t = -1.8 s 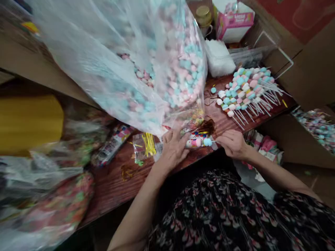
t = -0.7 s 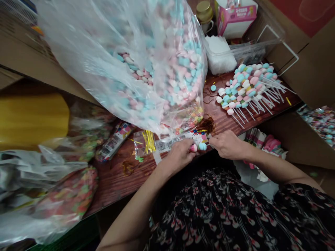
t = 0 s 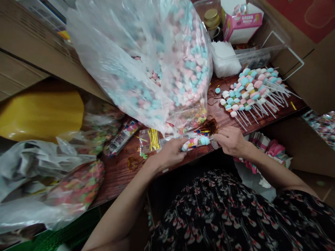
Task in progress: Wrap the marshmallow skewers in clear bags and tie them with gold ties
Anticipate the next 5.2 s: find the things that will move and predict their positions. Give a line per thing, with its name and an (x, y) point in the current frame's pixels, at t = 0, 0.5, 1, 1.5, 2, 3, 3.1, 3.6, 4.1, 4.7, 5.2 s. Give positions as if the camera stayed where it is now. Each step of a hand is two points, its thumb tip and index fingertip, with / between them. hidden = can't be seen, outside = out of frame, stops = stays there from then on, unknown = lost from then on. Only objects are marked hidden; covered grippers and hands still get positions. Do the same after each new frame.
pastel marshmallow skewer: (196, 142) (200, 147) (198, 146) (196, 148) (197, 146) (194, 148) (191, 145) (182, 138) (181, 138) (180, 139) (180, 154)
clear printed wrapper bag: (187, 145) (191, 151) (194, 148) (193, 150) (195, 148) (193, 148) (191, 146) (182, 140) (182, 141) (180, 141) (179, 159)
left hand: (187, 152)/(192, 148) (195, 163)/(198, 154) (197, 153)/(195, 151) (198, 159)/(196, 154) (198, 154)/(196, 152) (202, 155)/(205, 146) (196, 147)/(200, 146) (184, 131)/(185, 130) (179, 137)/(181, 132) (180, 137)/(185, 130) (184, 141)/(189, 147)
right hand: (218, 140)/(213, 140) (226, 142)/(221, 144) (217, 145)/(214, 147) (212, 143)/(208, 145) (212, 144)/(210, 146) (198, 147)/(202, 145) (200, 141)/(201, 142) (193, 131)/(189, 119) (182, 131)/(177, 132) (181, 131)/(174, 131) (179, 135)/(182, 139)

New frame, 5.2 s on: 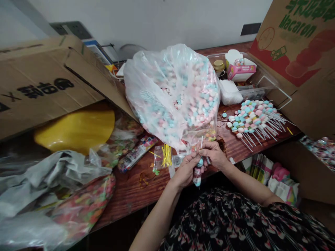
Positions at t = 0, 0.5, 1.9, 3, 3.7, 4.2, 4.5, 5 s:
pastel marshmallow skewer: (198, 168) (197, 172) (198, 172) (203, 163) (202, 165) (203, 160) (203, 176) (202, 188)
clear printed wrapper bag: (198, 173) (195, 175) (196, 175) (202, 165) (202, 167) (203, 161) (203, 177) (201, 189)
gold twist tie: hidden hidden hidden (203, 150) (206, 154) (210, 156) (213, 167) (214, 181)
left hand: (204, 156)/(205, 162) (206, 160)/(203, 169) (203, 163)/(202, 165) (206, 154)/(207, 154) (208, 155)/(205, 161) (212, 156)/(211, 161) (216, 174)/(213, 177) (216, 193)/(215, 190)
right hand: (199, 151)/(200, 154) (210, 159)/(203, 159) (226, 124)/(224, 126) (209, 150)/(203, 152) (208, 157)/(208, 158) (210, 159)/(211, 161) (217, 172)/(217, 174) (218, 190)/(217, 189)

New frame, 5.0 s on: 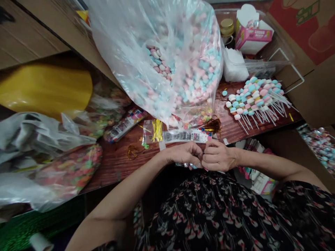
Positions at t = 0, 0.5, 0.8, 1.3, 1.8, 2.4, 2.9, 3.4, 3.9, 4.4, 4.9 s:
pastel marshmallow skewer: (188, 165) (197, 144) (204, 125) (184, 144) hidden hidden hidden hidden hidden hidden hidden
clear printed wrapper bag: (187, 165) (197, 144) (203, 124) (184, 144) hidden hidden hidden hidden hidden hidden hidden
gold twist tie: (203, 159) (206, 149) (209, 142) hidden hidden hidden hidden hidden hidden hidden hidden
pastel marshmallow skewer: hidden hidden hidden hidden hidden hidden (243, 108) (239, 124) (238, 121) (233, 122) (226, 123)
left hand: (203, 170)/(202, 167) (197, 148)/(201, 143) (206, 135)/(212, 134) (193, 146)/(200, 137) unknown
right hand: (205, 168)/(204, 166) (206, 149)/(205, 149) (211, 138)/(213, 142) (194, 140)/(194, 144) (191, 154)/(190, 157) (248, 122)/(245, 122) (250, 115)/(247, 116) (254, 121)/(253, 125) (252, 120)/(250, 126) (245, 123)/(243, 129) (253, 125)/(248, 127)

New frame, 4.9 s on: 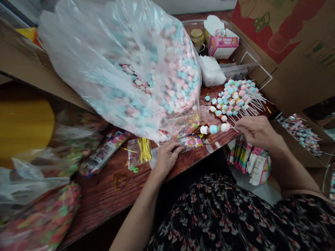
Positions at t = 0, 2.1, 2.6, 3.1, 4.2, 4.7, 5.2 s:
pastel marshmallow skewer: (215, 129) hidden (197, 144) (196, 147) (195, 155) (192, 150) (193, 162)
clear printed wrapper bag: (182, 144) (180, 148) (183, 149) (187, 151) (187, 158) (188, 153) (190, 168)
left hand: (183, 146)/(183, 149) (186, 149)/(186, 151) (189, 153)/(188, 140) (194, 155)/(191, 154) (199, 169)/(195, 163) (195, 155)/(190, 154) (199, 188)/(188, 178)

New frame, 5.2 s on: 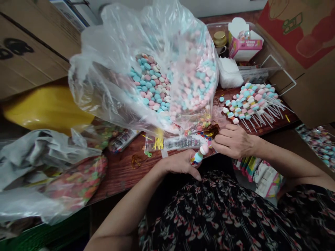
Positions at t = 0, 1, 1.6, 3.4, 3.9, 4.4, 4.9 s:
pastel marshmallow skewer: (199, 155) (198, 145) (190, 144) (187, 138) (194, 152) (184, 161) (186, 153)
clear printed wrapper bag: (196, 160) (195, 146) (189, 144) (188, 143) (195, 155) (183, 165) (185, 156)
left hand: (202, 180)/(193, 169) (197, 150)/(194, 148) (196, 148)/(194, 141) unknown
right hand: (215, 147)/(216, 147) (217, 145)/(214, 146) (200, 143)/(201, 145) (191, 136)/(188, 136) (189, 138)/(191, 141) (198, 150)/(190, 151) (202, 148)/(204, 150)

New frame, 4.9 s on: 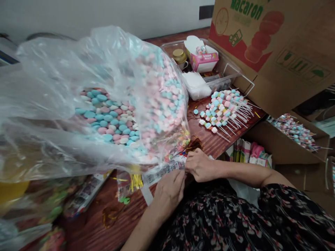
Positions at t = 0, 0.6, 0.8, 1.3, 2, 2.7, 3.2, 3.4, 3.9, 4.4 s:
pastel marshmallow skewer: (170, 187) (171, 176) (170, 178) (176, 169) (177, 175) (178, 181) (177, 190) (173, 200) (175, 210) (172, 175)
clear printed wrapper bag: (170, 192) (171, 179) (170, 182) (176, 170) (177, 176) (177, 185) (174, 194) (171, 202) (172, 212) (172, 176)
gold twist tie: hidden hidden (193, 117) (172, 160) (177, 163) (182, 166) (186, 177) (186, 188) (188, 203) hidden
left hand: (184, 177)/(188, 177) (174, 166)/(177, 165) (173, 167)/(175, 166) (177, 163)/(181, 166) (181, 170)/(183, 173) (181, 168)/(182, 174) (186, 178)/(185, 184) (187, 192)/(186, 195) (189, 213)/(194, 208) (182, 193)/(185, 190)
right hand: (188, 172)/(191, 173) (191, 119)/(189, 118) (199, 119)/(196, 116) (182, 162)/(172, 163) (183, 164)/(175, 167) (183, 173)/(186, 171) (188, 177)/(189, 180) (193, 191)/(187, 192) (190, 204)/(192, 201) (178, 170)/(181, 172)

